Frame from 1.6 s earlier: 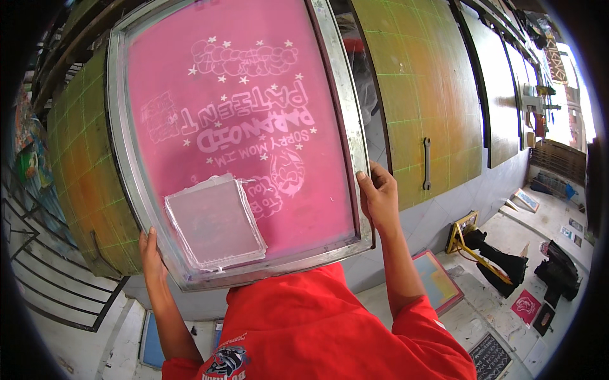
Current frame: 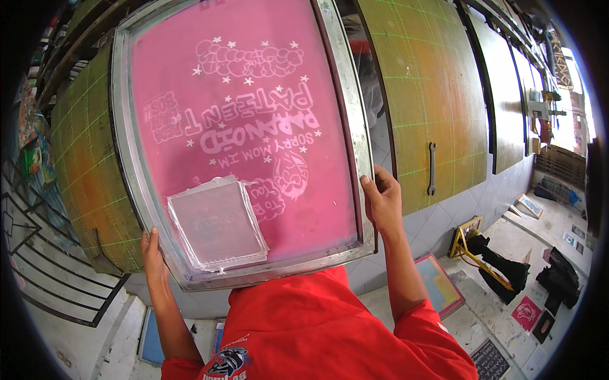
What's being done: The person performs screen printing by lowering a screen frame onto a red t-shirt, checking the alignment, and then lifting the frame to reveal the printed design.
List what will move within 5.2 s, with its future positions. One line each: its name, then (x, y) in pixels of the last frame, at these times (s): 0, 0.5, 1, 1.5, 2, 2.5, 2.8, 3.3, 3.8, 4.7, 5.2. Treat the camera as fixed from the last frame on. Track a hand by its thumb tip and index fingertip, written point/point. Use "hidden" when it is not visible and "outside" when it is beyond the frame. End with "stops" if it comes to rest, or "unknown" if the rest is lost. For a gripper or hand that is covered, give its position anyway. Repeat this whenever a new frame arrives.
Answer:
metal screen printing frame with pink mesh: (235, 131) (234, 131) (234, 129) (236, 125) (237, 123) (238, 122) (237, 121) (235, 122) (232, 119) (233, 117) (232, 126)
left hand: (152, 228)/(155, 219) (153, 229)/(157, 221) (157, 229)/(159, 220) (160, 229)/(162, 219) (164, 231)/(164, 220) (163, 229)/(163, 219) (163, 229)/(164, 218) (161, 230)/(160, 219) (158, 232)/(158, 222) (161, 228)/(161, 218) (162, 222)/(166, 213)

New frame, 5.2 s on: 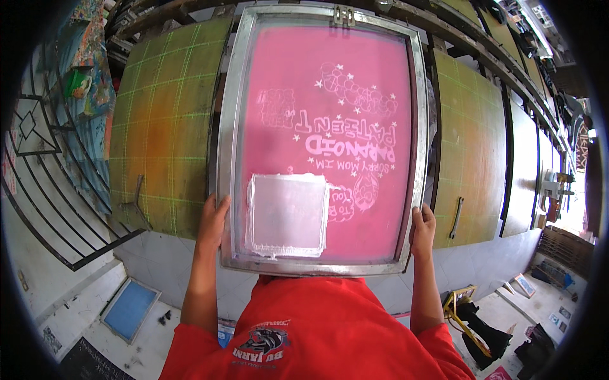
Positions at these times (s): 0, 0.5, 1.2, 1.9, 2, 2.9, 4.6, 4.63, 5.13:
left hand: (227, 196)/(228, 190) (226, 193)/(229, 188) (224, 193)/(226, 187) (221, 193)/(224, 186) (222, 193)/(224, 187) (227, 198)/(227, 190) (223, 207)/(220, 196) (223, 208)/(220, 197) (218, 201)/(219, 200)
right hand: (415, 209)/(412, 203) (416, 206)/(413, 199) (414, 206)/(411, 198) (412, 206)/(412, 197) (411, 206)/(416, 197) (409, 21)/(419, 26) (404, 21)/(408, 26) stops

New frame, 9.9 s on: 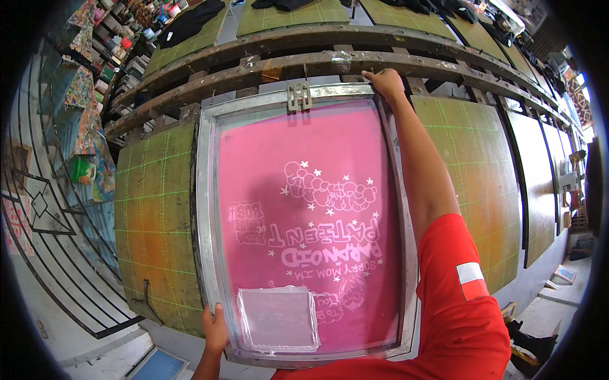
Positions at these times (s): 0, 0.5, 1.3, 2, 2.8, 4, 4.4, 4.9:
left hand: (218, 305)/(220, 302) (219, 303)/(221, 300) (218, 304)/(219, 300) (218, 303)/(220, 300) (219, 303)/(221, 299) (180, 132)/(179, 131) (218, 93)/(221, 101) (219, 92)/(220, 97)
right hand: (369, 74)/(378, 82) (374, 67)/(373, 77) (370, 69)/(373, 78) (373, 66)/(370, 77) (373, 70)/(379, 74) (381, 135)/(407, 113) stops

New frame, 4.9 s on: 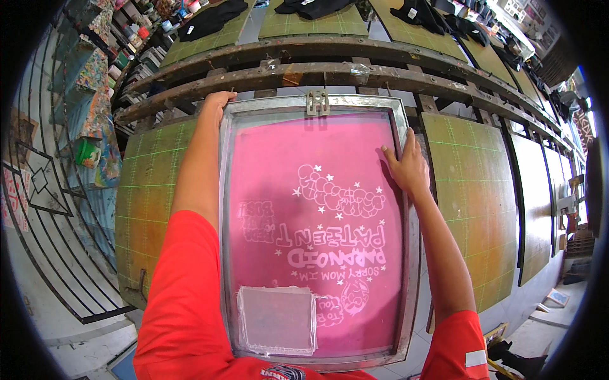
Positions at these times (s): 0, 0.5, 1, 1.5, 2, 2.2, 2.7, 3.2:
metal screen printing frame with pink mesh: (312, 231) (314, 231) (313, 231) (313, 232) (314, 231) (315, 232) (311, 231) (312, 252)
left hand: (235, 92)/(236, 97) (237, 90)/(237, 95) (234, 89)/(236, 94) (236, 90)/(235, 96) (235, 88)/(239, 92) (238, 87)/(239, 92) (207, 139)/(200, 131) (208, 344)/(203, 332)

